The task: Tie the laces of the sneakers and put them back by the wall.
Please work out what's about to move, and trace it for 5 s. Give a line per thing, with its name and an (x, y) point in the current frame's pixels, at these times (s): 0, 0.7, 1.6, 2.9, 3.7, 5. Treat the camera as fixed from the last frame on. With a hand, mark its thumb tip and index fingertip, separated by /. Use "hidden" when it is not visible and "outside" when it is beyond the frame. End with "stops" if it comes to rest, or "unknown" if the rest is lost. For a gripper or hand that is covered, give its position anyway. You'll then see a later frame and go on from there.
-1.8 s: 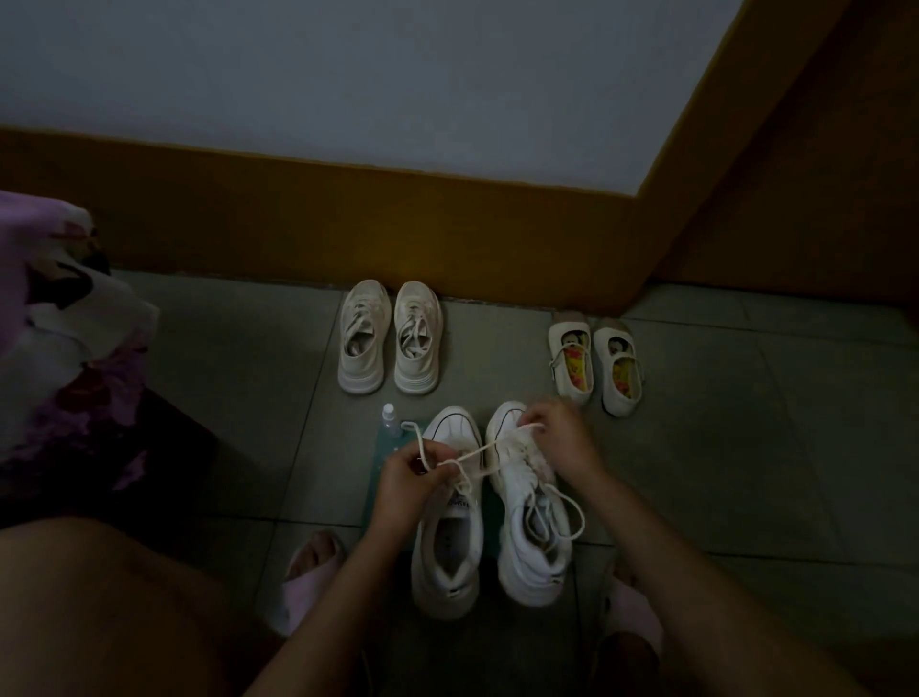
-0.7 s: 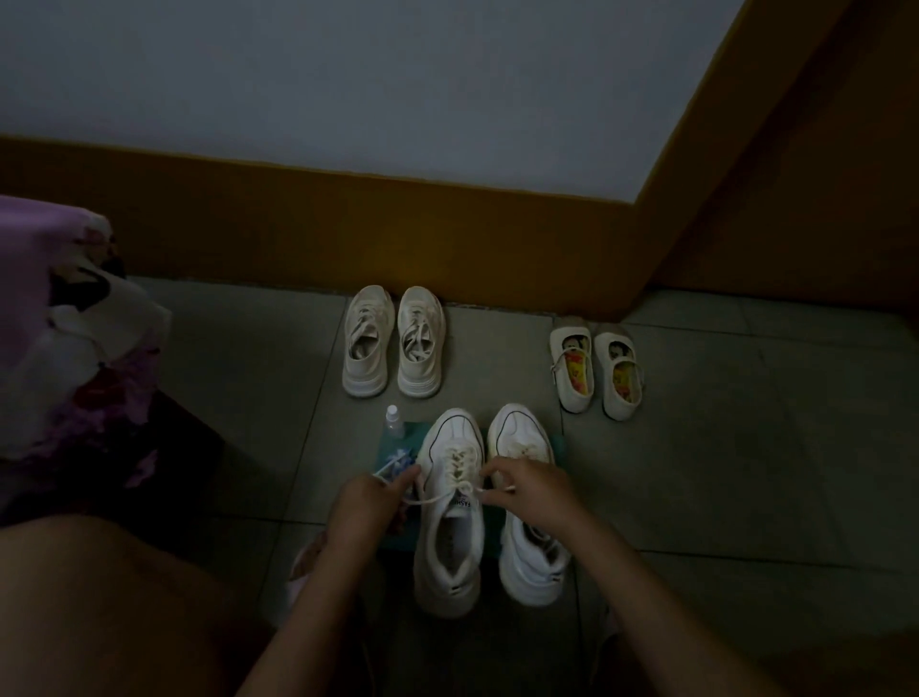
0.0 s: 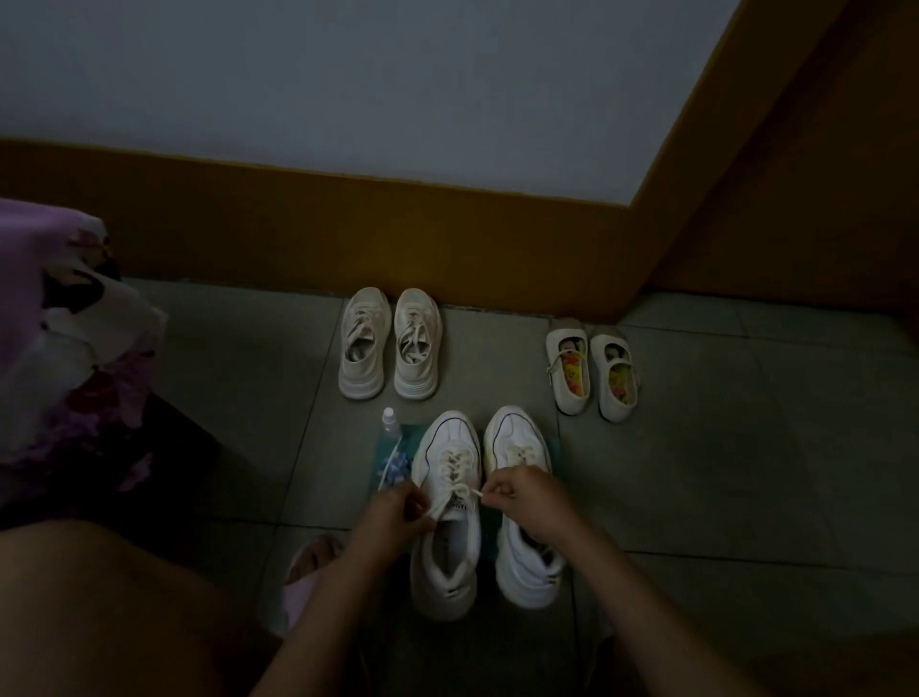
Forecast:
left hand: (433, 520)/(430, 503) (429, 439)/(442, 460) (465, 456)/(466, 475) (448, 476)/(451, 468) (447, 475)/(448, 472) (394, 487)/(400, 491)
right hand: (480, 494)/(481, 499) (488, 493)/(489, 493) (466, 440)/(457, 439) (458, 475)/(445, 472) (472, 470)/(467, 482) (508, 490)/(495, 500)

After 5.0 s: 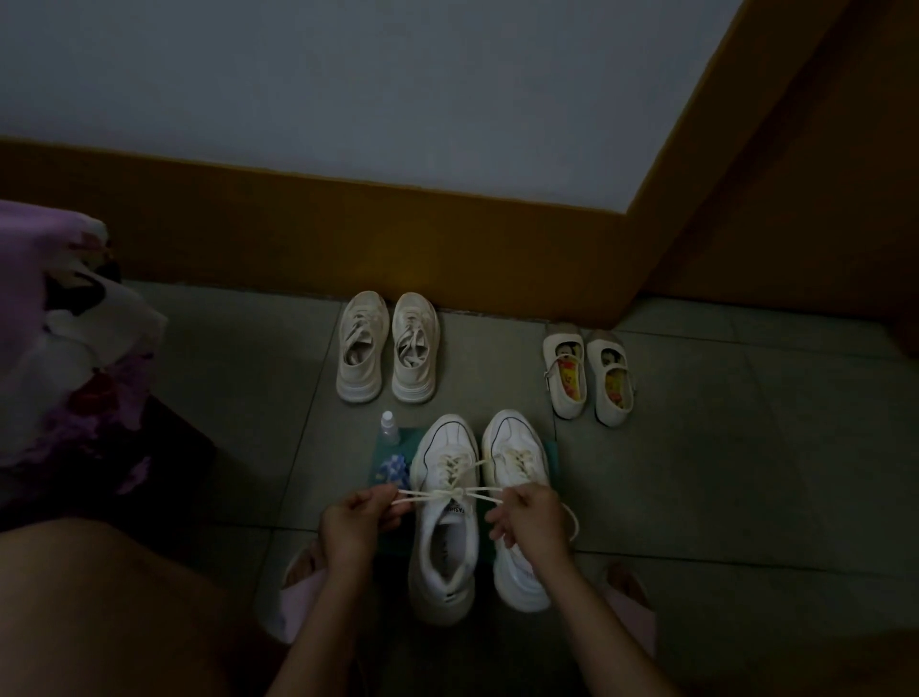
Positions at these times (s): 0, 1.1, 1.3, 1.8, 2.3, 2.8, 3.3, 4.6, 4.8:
left hand: (394, 490)/(399, 494) (378, 494)/(387, 495) (386, 494)/(392, 499) (441, 462)/(452, 457) (526, 491)/(538, 478) (533, 470)/(528, 475) (531, 436)/(536, 421) (534, 472)/(544, 474) (523, 459)/(540, 472)
right hand: (507, 493)/(494, 503) (496, 482)/(511, 492) (495, 481)/(509, 493) (557, 470)/(560, 470) (551, 492)/(557, 505) (567, 439)/(571, 458) (563, 436)/(580, 457) (606, 383)/(597, 391) (576, 403)/(600, 385)

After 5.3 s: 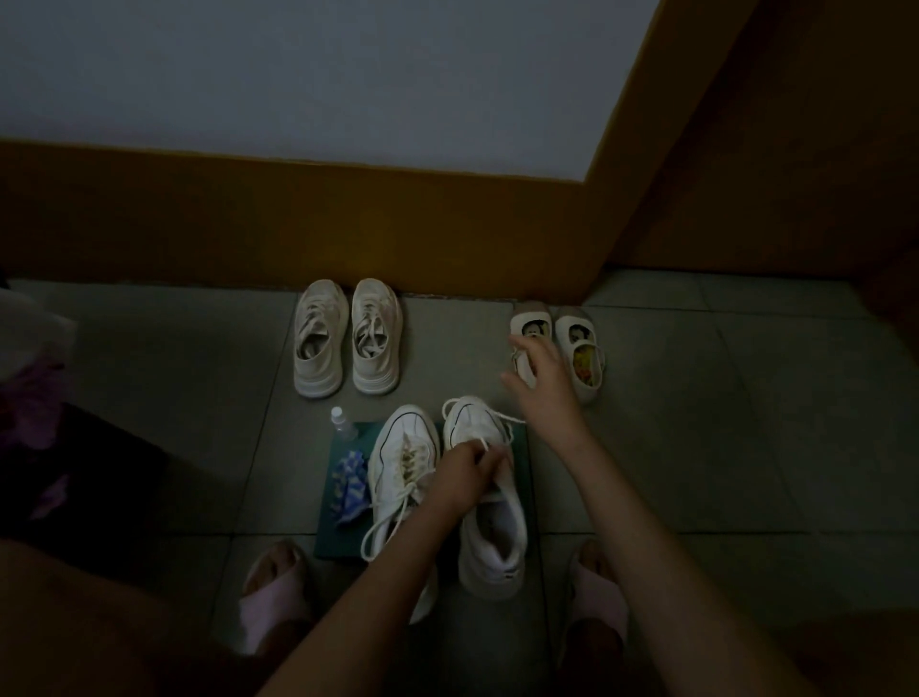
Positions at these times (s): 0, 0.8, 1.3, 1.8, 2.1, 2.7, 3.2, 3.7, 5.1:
left hand: (501, 447)/(496, 473) (490, 463)/(490, 456) (487, 463)/(494, 463) (489, 466)/(492, 460) (492, 465)/(493, 460) (487, 470)/(486, 465) (477, 460)/(482, 460) (452, 461)/(440, 435) (479, 433)/(496, 440)
right hand: (504, 372)/(504, 342) (511, 497)/(508, 495) (511, 458)/(494, 449) (502, 471)/(493, 466) (500, 446)/(490, 441) (591, 423)/(573, 410) (508, 462)/(507, 461) (524, 482)/(525, 476) (503, 456)/(509, 455)

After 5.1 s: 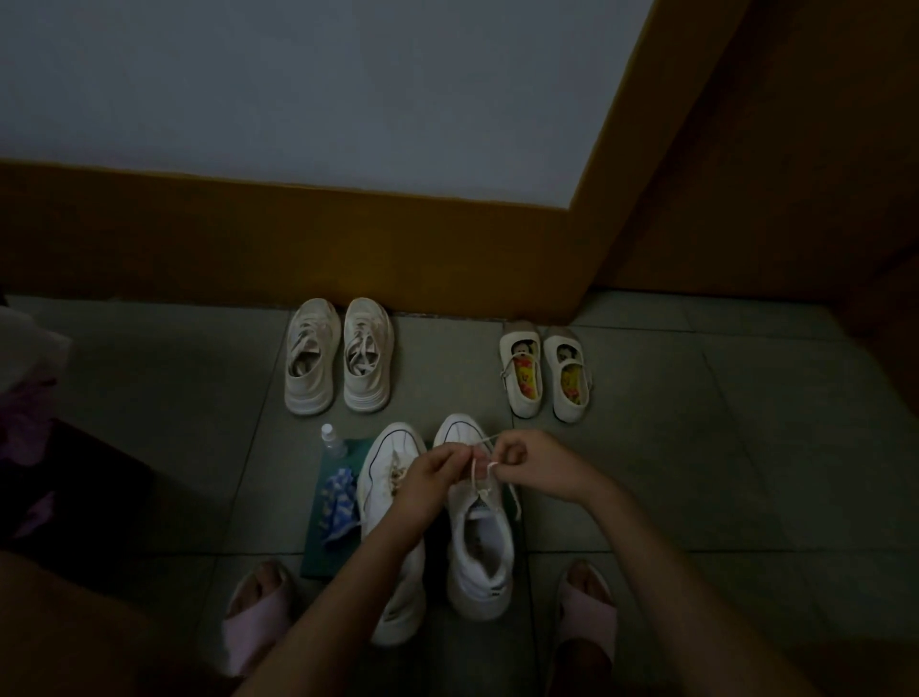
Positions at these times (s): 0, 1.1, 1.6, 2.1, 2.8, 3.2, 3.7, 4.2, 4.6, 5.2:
left hand: (467, 450)/(483, 457) (486, 450)/(488, 481) (479, 452)/(492, 453) (474, 477)/(479, 467) (481, 477)/(485, 472) (470, 469)/(479, 468) (442, 481)/(453, 488) (428, 484)/(437, 489) (423, 486)/(432, 494) (413, 484)/(422, 490)
right hand: (491, 472)/(496, 471) (489, 467)/(479, 456) (497, 451)/(499, 456) (489, 491)/(485, 482) (494, 481)/(480, 459) (499, 476)/(495, 489) (537, 499)/(529, 504) (514, 491)/(521, 506) (524, 486)/(525, 505) (533, 490)/(532, 502)

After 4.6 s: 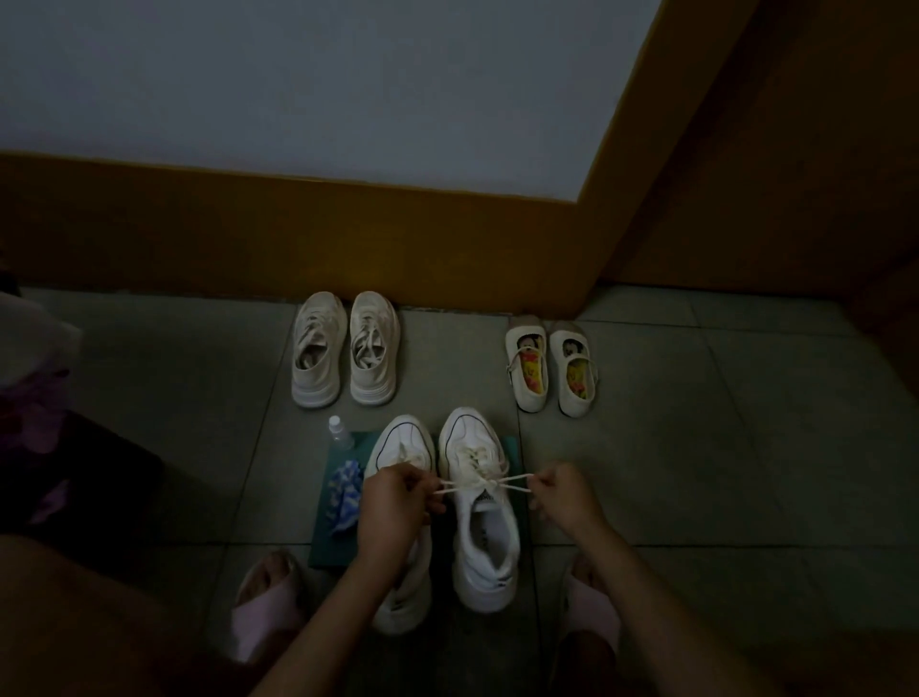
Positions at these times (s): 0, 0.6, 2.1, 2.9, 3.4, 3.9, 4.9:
white sneaker with black trim: (399, 517) (399, 517) (400, 507) (425, 335) (425, 340) (426, 345) (431, 346)
white sneaker with black trim: (481, 512) (480, 512) (480, 505) (489, 349) (475, 355) (474, 352) (479, 348)
left hand: (430, 478)/(439, 485) (420, 475)/(429, 481) (411, 494)/(384, 481) (429, 328)/(417, 331) (438, 336)/(420, 334) (441, 335)/(420, 336) (396, 272)/(388, 284)
right hand: (530, 479)/(531, 497) (539, 483)/(538, 495) (469, 501)/(504, 486) (483, 335)/(506, 333) (466, 337)/(493, 336) (462, 340)/(495, 339) (422, 292)/(449, 285)

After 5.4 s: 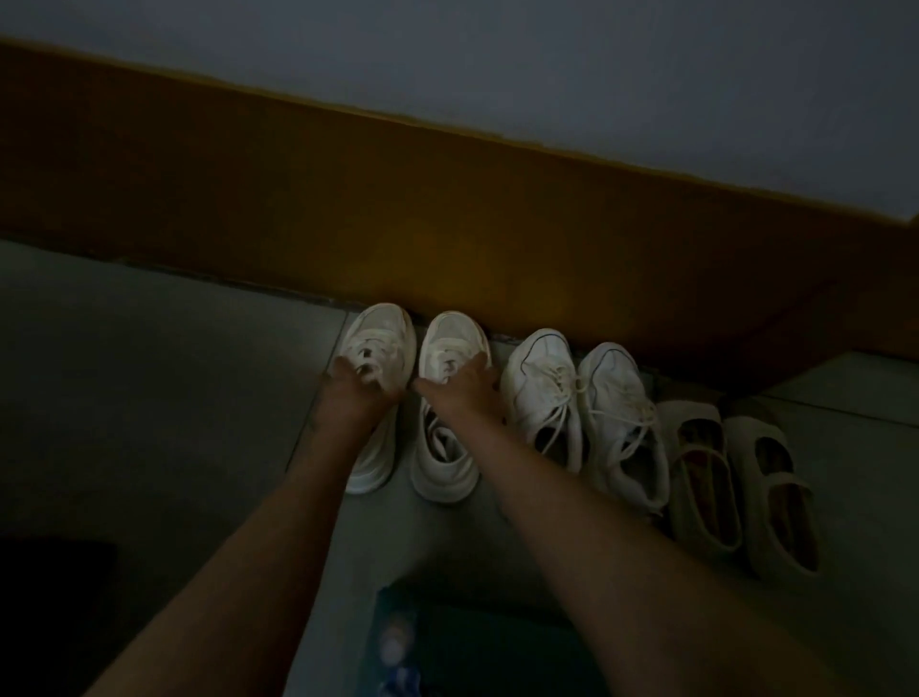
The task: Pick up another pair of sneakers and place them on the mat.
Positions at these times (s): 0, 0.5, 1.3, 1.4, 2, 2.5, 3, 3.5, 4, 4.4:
cream mesh sneaker: (368, 395) (370, 394) (370, 378) (372, 363) (496, 395) outside outside outside outside outside
cream mesh sneaker: (451, 405) (450, 405) (451, 391) (456, 381) (713, 482) outside outside outside outside outside
left hand: (408, 388)/(340, 357) (394, 391)/(345, 367) (395, 389)/(341, 351) (396, 376)/(336, 335) (552, 427)/(448, 337) outside outside outside outside outside
right hand: (413, 376)/(487, 351) (414, 394)/(498, 374) (423, 384)/(496, 363) (425, 374)/(498, 353) (645, 469)/(755, 395) outside outside outside outside outside

